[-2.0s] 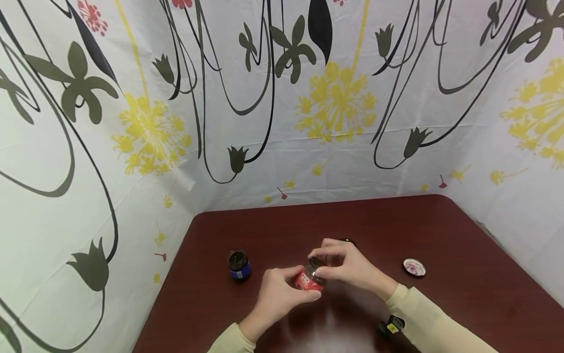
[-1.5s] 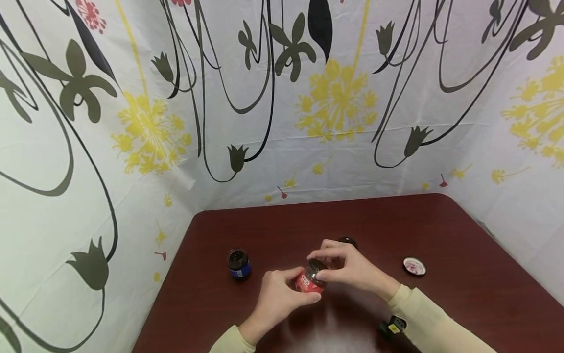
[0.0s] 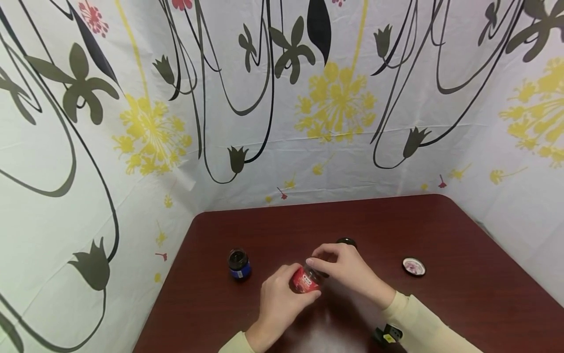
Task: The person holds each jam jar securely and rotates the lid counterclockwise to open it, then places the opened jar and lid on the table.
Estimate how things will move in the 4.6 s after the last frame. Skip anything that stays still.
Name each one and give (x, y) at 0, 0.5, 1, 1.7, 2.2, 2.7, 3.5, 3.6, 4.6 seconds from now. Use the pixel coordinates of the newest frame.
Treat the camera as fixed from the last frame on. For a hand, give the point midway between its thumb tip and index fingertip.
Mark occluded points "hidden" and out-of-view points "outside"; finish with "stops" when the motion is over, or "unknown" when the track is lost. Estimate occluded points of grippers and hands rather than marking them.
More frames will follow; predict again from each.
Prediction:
glass jam jar with red label: (306, 279) (305, 280) (304, 281) (303, 283) (303, 285) (304, 286) (305, 289) (305, 288) (292, 278)
black lid with white inside: (316, 269) (316, 269) (314, 270) (314, 271) (315, 272) (316, 273) (318, 275) (318, 275) (327, 275)
left hand: (318, 280) (317, 280) (316, 282) (316, 284) (316, 286) (317, 288) (316, 291) (316, 291) (302, 280)
right hand: (315, 262) (314, 263) (313, 263) (314, 265) (315, 268) (316, 272) (318, 275) (318, 274) (328, 277)

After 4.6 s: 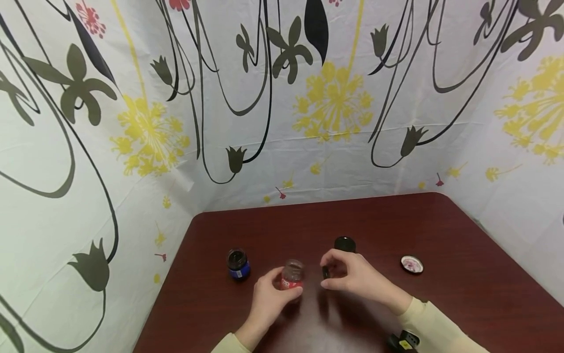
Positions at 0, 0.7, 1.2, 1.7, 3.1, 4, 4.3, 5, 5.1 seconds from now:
glass jam jar with red label: (292, 277) (284, 273) (278, 269) (274, 267) (269, 263) stops
black lid with white inside: (326, 274) (336, 283) (341, 289) (351, 288) (380, 260) (394, 253) (396, 253) (411, 250) (412, 249)
left hand: (301, 279) (293, 276) (287, 273) (284, 271) (279, 264) stops
right hand: (327, 276) (340, 281) (349, 287) (360, 290) (385, 262) (395, 254) (398, 252) (411, 250) (413, 249)

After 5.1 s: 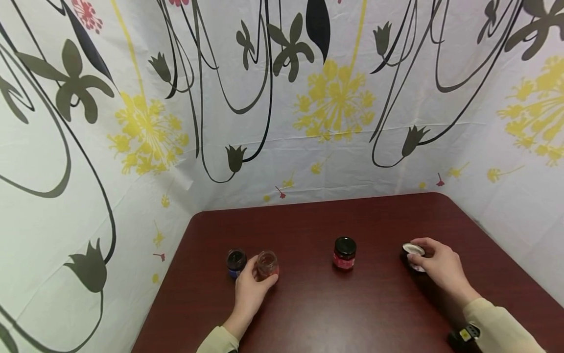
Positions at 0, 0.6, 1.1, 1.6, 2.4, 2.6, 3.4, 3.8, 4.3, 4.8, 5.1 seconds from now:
black lid with white inside: (413, 250) (414, 249) (399, 252) (392, 259) (389, 264) stops
left hand: (275, 264) (275, 265) (273, 265) (271, 263) (280, 265) (287, 268) (308, 270) (312, 266) (314, 261) (319, 258) (320, 254)
right hand: (414, 249) (416, 248) (400, 250) (392, 256) (391, 263) (391, 264) (391, 267) (388, 259) (382, 247) (371, 237) (366, 234)

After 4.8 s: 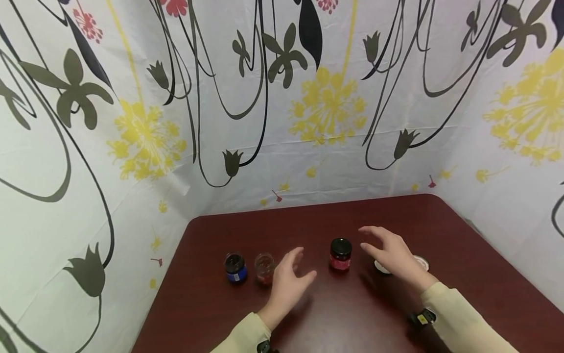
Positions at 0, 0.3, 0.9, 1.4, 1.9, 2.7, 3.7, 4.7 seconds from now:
glass jam jar with pink label: (340, 259) (340, 259) (340, 259) (340, 259) (340, 258) (338, 259) (330, 260) (324, 257)
glossy black jar lid: (341, 246) (341, 246) (341, 246) (341, 246) (340, 245) (340, 246) (333, 249) (328, 245)
left hand: (315, 259) (317, 254) (326, 253) (332, 254) (334, 255) (336, 257) (340, 260) (333, 256)
right hand: (365, 237) (360, 233) (351, 234) (347, 237) (347, 246) (344, 248) (338, 251) (334, 244)

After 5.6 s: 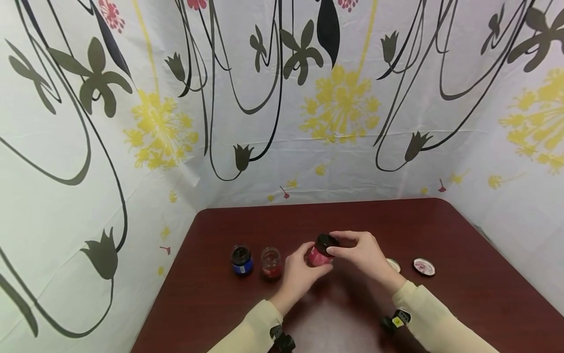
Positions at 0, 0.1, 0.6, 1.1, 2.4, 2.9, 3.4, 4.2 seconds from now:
glass jam jar with pink label: (320, 255) (320, 255) (318, 258) (315, 261) (320, 271) stops
glossy black jar lid: (327, 243) (326, 243) (325, 245) (322, 249) (329, 259) stops
left hand: (330, 253) (330, 253) (330, 258) (329, 262) (333, 273) stops
right hand: (335, 242) (335, 242) (333, 244) (329, 249) (329, 256) stops

